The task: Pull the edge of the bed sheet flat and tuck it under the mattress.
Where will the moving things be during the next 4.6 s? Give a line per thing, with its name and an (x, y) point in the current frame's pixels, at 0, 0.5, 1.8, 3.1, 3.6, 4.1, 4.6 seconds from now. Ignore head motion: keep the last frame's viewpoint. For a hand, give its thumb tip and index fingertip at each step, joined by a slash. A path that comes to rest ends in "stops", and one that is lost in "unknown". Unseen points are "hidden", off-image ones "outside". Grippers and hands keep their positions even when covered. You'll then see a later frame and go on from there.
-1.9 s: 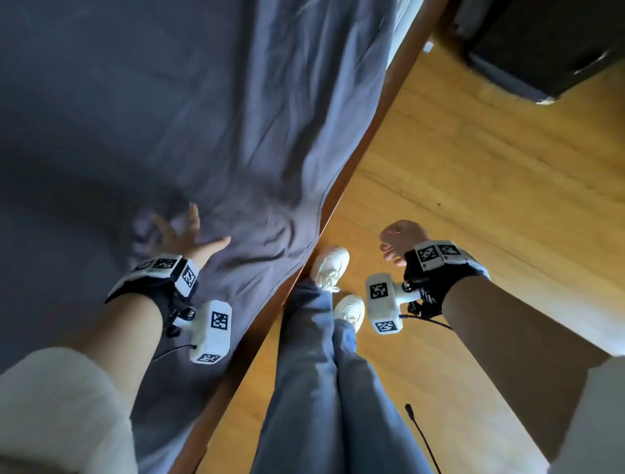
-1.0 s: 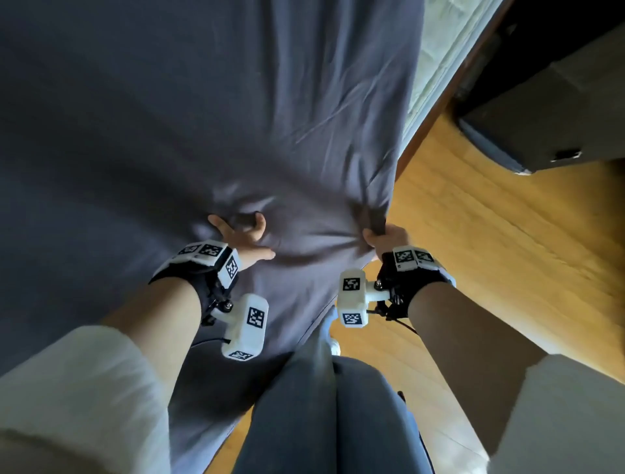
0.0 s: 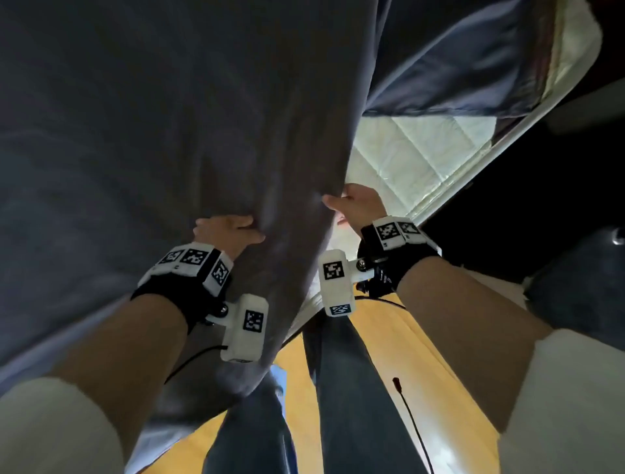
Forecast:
dark gray bed sheet: (195, 142) (183, 116) (224, 148) (240, 146) (246, 119) (340, 25) outside
left hand: (275, 234)/(253, 220) (237, 186)/(231, 201) (304, 232)/(307, 211) (288, 225)/(292, 209) (307, 233)/(303, 207) (378, 114)/(355, 65) (388, 93)/(368, 58)
right hand: (324, 197)/(325, 194) (313, 186)/(314, 172) (404, 195)/(393, 188) (402, 264)/(400, 266) unknown

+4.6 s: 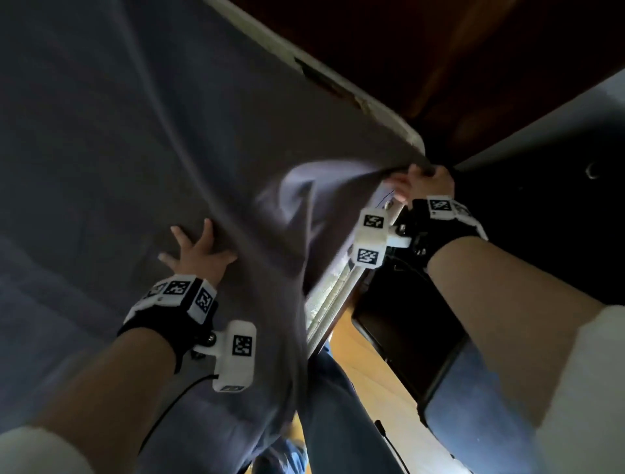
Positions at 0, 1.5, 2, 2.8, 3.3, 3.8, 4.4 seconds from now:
dark gray bed sheet: (171, 191) (202, 159) (238, 140) (226, 145) (202, 148) (174, 162) (185, 142)
left hand: (233, 252)/(209, 219) (275, 221)/(238, 174) (283, 210)/(245, 162) (280, 213)/(245, 160) (269, 225)/(247, 164) (232, 213)/(204, 160) (220, 186)/(140, 127)
right hand: (411, 165)/(404, 169) (379, 185)/(398, 148) (387, 157)/(409, 132) (392, 146)/(416, 130) (377, 148)/(415, 136) (314, 124)/(341, 92) (294, 117)/(325, 75)

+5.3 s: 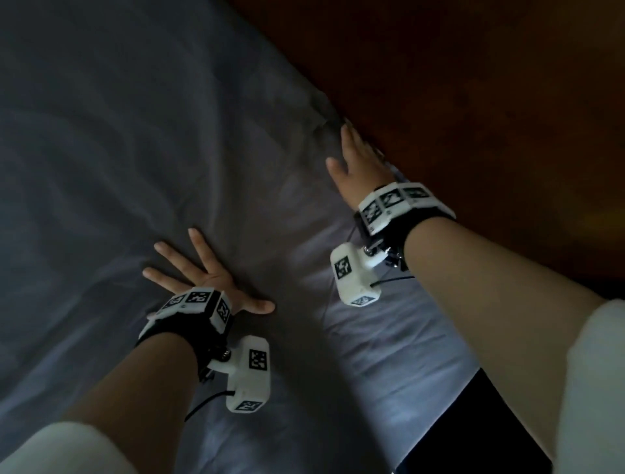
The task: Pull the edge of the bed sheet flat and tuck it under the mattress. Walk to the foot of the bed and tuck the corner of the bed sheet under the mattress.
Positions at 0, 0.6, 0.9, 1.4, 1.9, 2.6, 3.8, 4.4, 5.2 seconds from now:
dark gray bed sheet: (195, 210) (201, 218) (270, 250) (292, 296) (286, 303) outside stops
left hand: (278, 303)/(187, 225) (274, 301)/(187, 226) (271, 302)/(191, 228) (265, 317)/(224, 275) (274, 320)/(232, 281) outside outside unknown
right hand: (322, 166)/(340, 125) (298, 145)/(320, 104) (376, 267)/(397, 220) (475, 309)/(512, 288) (470, 271)/(485, 275) outside unknown

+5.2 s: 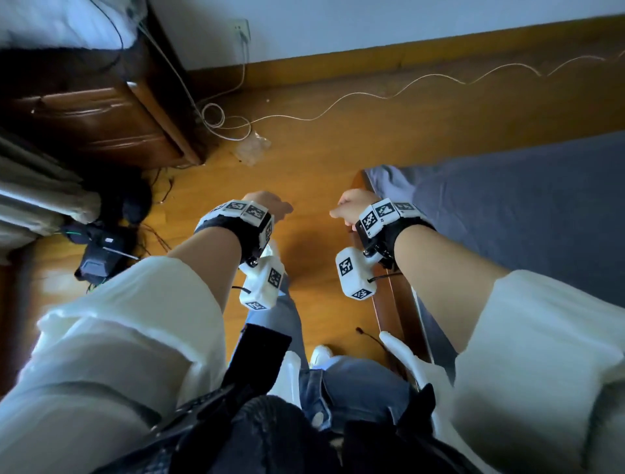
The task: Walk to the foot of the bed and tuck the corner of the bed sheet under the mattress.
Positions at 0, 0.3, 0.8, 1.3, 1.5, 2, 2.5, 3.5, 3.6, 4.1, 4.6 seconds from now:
dark gray bed sheet: (527, 205) (527, 205) (527, 205) (527, 205) (527, 205) (527, 205) (527, 205) (467, 265) (470, 262) (471, 265) (473, 272)
left hand: (291, 207)/(285, 222) (312, 91)/(301, 108) (415, 1)/(402, 10) outside (558, 10)/outside (502, 65)/(496, 65) (455, 150)/(451, 162) (441, 182)/(446, 208) (447, 180)/(447, 193) (416, 155)/(415, 175) (431, 163)/(430, 178)
right hand: (332, 212)/(339, 217) (342, 117)/(346, 123) (422, 34)/(425, 50) (520, 2)/(515, 21) (537, 41)/(534, 61) (464, 86)/(460, 84) (401, 140)/(403, 136) (396, 179)/(393, 175) (396, 178)/(396, 172) (410, 176)/(413, 172) (421, 162)/(425, 172)

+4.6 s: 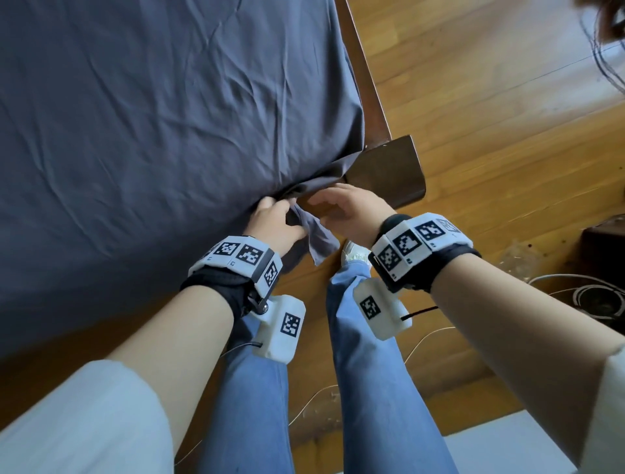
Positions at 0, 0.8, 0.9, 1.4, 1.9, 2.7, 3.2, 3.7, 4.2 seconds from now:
dark gray bed sheet: (171, 132) (148, 161) (143, 165) (148, 169) (159, 172) (158, 168) (135, 187) (138, 192) (120, 209)
left hand: (302, 223)/(292, 202) (261, 254)/(256, 234) (254, 252)/(248, 232) (261, 248)/(244, 212) (266, 238)/(253, 195) (303, 238)/(262, 196) (283, 263)/(254, 196) (278, 270)/(235, 200) (263, 276)/(226, 206)
right hand: (327, 216)/(310, 203) (314, 224)/(296, 198) (329, 222)/(308, 185) (322, 224)/(315, 182) (314, 222)/(307, 179) (304, 234)/(306, 180) (276, 222)/(282, 183) (279, 231)/(278, 182) (261, 242)/(248, 194)

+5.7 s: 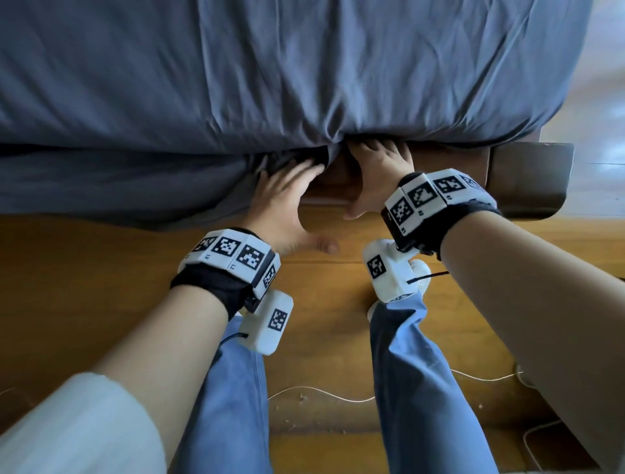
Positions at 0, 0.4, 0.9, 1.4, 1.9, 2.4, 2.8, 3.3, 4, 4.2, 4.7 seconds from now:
dark gray bed sheet: (269, 88) (277, 90) (240, 86) (229, 72) (189, 83) (178, 92) (172, 86) (151, 77) (115, 82) (107, 78) (80, 77)
left hand: (352, 258)/(326, 164) (346, 206)/(309, 143) (296, 241)/(277, 168) (285, 198)/(248, 145) (243, 206)/(244, 141) (208, 225)/(181, 143) (217, 199)/(196, 132) (193, 209)/(200, 151) (172, 208)/(151, 130) (173, 191)/(157, 137) (112, 219)/(93, 143)
right hand: (344, 217)/(348, 138) (355, 217)/(356, 140) (303, 200)/(314, 137) (306, 225)/(308, 149) (260, 194)/(272, 137) (259, 209)/(277, 135) (244, 219)/(251, 146) (223, 196)/(236, 139) (206, 218)/(219, 152) (187, 211)/(184, 141) (174, 193)/(195, 140)

